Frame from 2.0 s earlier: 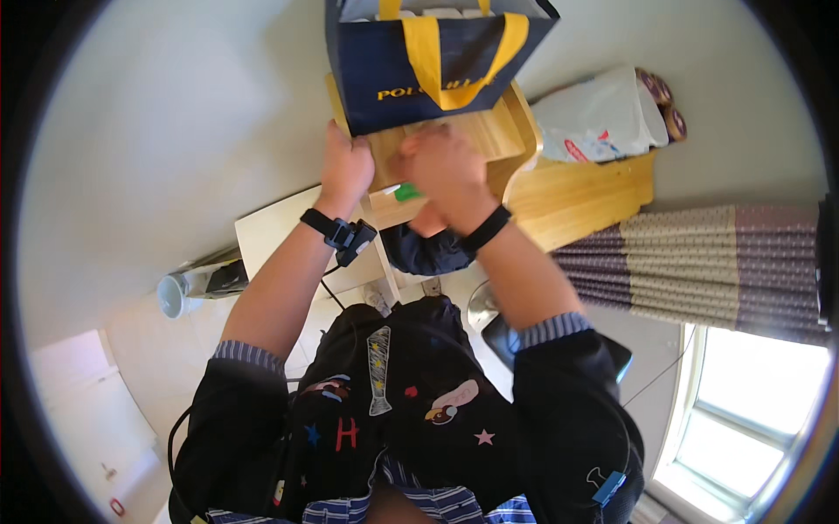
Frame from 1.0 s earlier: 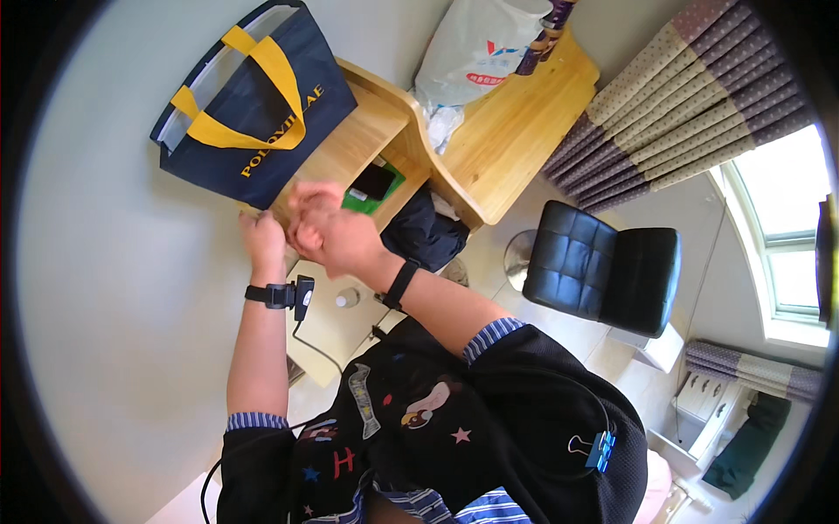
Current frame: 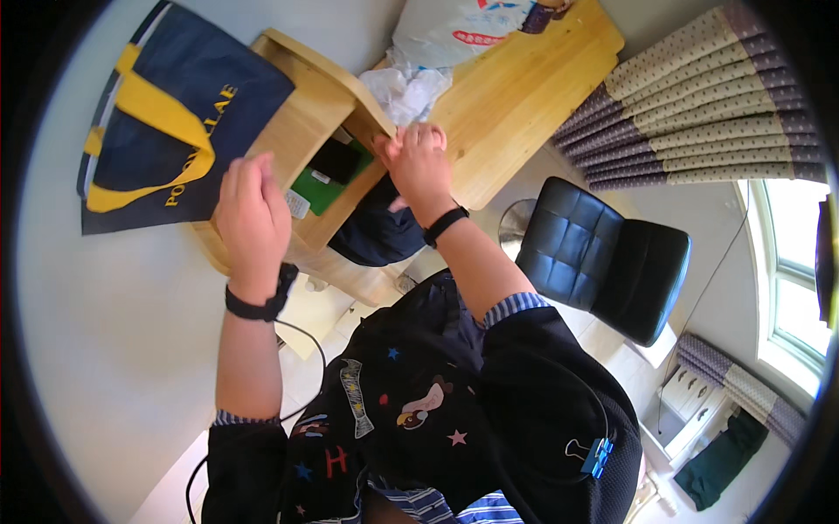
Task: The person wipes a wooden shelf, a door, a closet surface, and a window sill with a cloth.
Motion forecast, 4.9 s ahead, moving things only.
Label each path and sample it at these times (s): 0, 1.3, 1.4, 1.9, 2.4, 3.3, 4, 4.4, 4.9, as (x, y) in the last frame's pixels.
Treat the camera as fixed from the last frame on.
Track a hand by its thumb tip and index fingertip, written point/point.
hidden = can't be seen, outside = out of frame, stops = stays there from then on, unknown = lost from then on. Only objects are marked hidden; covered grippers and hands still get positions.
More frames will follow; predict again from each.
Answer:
pink cleaning cloth: (409, 141) (467, 172) (412, 107) (371, 116) (322, 71) (365, 124) (294, 77) (316, 46) (318, 40)
left hand: (265, 171)/(268, 156) (311, 116)/(305, 131) (314, 115)/(305, 132) (319, 108)/(313, 123) (327, 110)/(324, 122) (319, 120)/(314, 131) (336, 114)/(334, 124) (291, 142)/(293, 149) (229, 223)/(236, 234)
right hand: (394, 141)/(407, 127) (460, 160)/(461, 158) (414, 96)/(408, 86) (370, 105)/(368, 115) (306, 71)/(306, 77) (346, 101)/(344, 113) (280, 83)/(286, 72) (291, 66)/(303, 56) (289, 50)/(297, 54)

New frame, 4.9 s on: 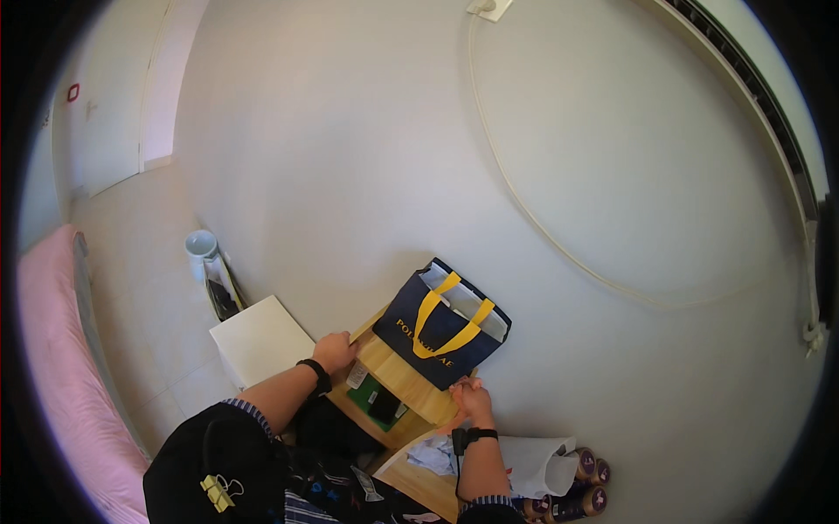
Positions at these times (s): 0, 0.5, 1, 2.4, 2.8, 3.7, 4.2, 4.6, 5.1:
pink cleaning cloth: (461, 393) (446, 401) (402, 456) (380, 322) (349, 345) (373, 373) (360, 377) (404, 482) (469, 518)
left hand: (353, 342)/(340, 341) (345, 345)/(335, 345) (344, 356)/(338, 349) (285, 334)/(298, 332) (276, 327)/(284, 326) (344, 342)/(350, 339) (382, 359)/(384, 356) (455, 429)/(456, 426) (445, 430)/(442, 429)
right hand: (455, 378)/(451, 381) (451, 384)/(452, 385) (403, 440)/(400, 445) (357, 317)/(380, 317) (337, 349)/(361, 344) (374, 378)/(385, 380) (357, 376)/(369, 378) (402, 476)/(409, 476) (474, 515)/(474, 523)

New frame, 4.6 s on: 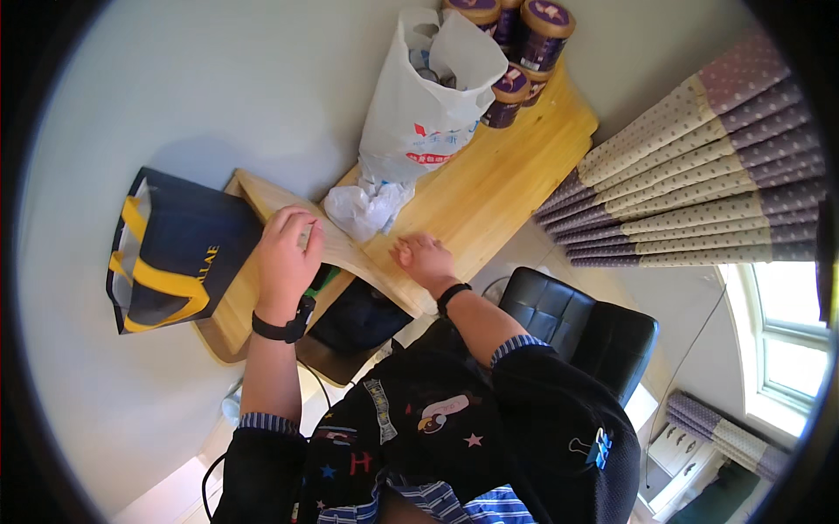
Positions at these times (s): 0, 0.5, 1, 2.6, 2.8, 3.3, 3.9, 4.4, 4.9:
pink cleaning cloth: (409, 250) (492, 165) (471, 184) (404, 274) (370, 258) (352, 275) (351, 271) (378, 282) (415, 313)
left hand: (315, 222)/(310, 218) (324, 218)/(319, 227) (319, 222)/(314, 232) (329, 210)/(322, 223) (325, 215)/(318, 229) (327, 216)/(319, 227) (334, 222)/(326, 231) (333, 213)/(325, 222) (333, 206)/(327, 206)
right hand: (400, 252)/(402, 240) (490, 160)/(503, 161) (469, 188)/(468, 179) (388, 265)/(387, 268) (357, 252)/(354, 252) (340, 274)/(341, 247) (340, 270)/(340, 248) (377, 296)/(376, 267) (404, 311)/(419, 300)

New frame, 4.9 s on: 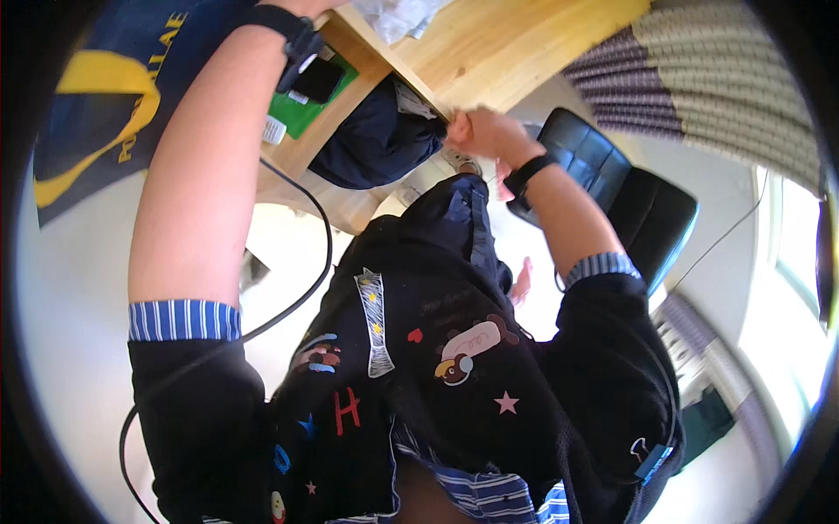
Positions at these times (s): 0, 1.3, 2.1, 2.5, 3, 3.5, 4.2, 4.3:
pink cleaning cloth: (461, 131) (425, 92) (436, 94) (496, 57) (427, 72) (413, 66) (562, 8) (510, 20)
right hand: (449, 126)/(466, 117) (425, 100)/(433, 74) (430, 102)/(441, 71) (494, 52)/(496, 35) (419, 93)/(433, 72) (404, 90)/(418, 63) (579, 12)/(589, 7) (522, 25)/(528, 14)

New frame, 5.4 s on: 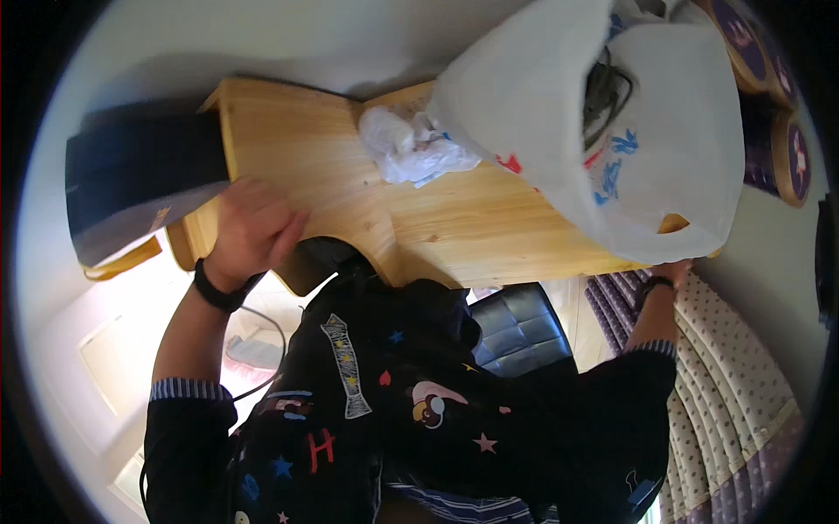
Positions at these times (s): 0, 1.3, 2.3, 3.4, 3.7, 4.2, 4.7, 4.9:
pink cleaning cloth: (679, 265) (332, 159) (195, 226) (178, 297) (164, 317) (152, 339) (144, 353) (128, 357)
left hand: (291, 213)/(266, 229) (213, 237)/(202, 232) (195, 347)/(199, 343) (162, 370)/(163, 367) (162, 381)/(163, 380) (161, 388)/(162, 386) (154, 400)/(155, 402) (146, 402)/(150, 404)
right hand: (651, 231)/(661, 222) (313, 184)/(309, 159) (185, 221)/(173, 214) (182, 302)/(184, 302) (175, 301)/(176, 300) (166, 305)/(168, 305) (144, 354)/(146, 352) (126, 359)/(129, 358)

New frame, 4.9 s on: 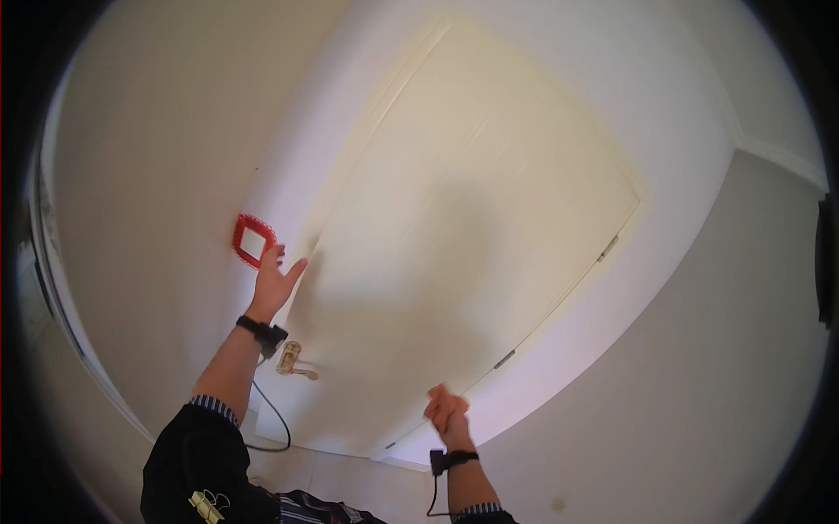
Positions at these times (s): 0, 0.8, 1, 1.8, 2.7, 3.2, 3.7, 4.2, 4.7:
pink cleaning cloth: (444, 405) (420, 326) (534, 302) (521, 281) (283, 109) (180, 313) (207, 360) (237, 274) (118, 218)
left hand: (301, 258)/(284, 246) (280, 257)/(286, 273) (264, 255)/(282, 253) (275, 248)/(291, 258) (49, 206)/(43, 183) unknown
right hand: (446, 386)/(435, 398) (419, 331)/(424, 321) (538, 304)/(527, 301) (538, 274)/(527, 279) (286, 101)/(289, 88) (180, 299)/(177, 298) (204, 351)/(188, 357) (240, 263)/(230, 265) (109, 222)/(115, 195)

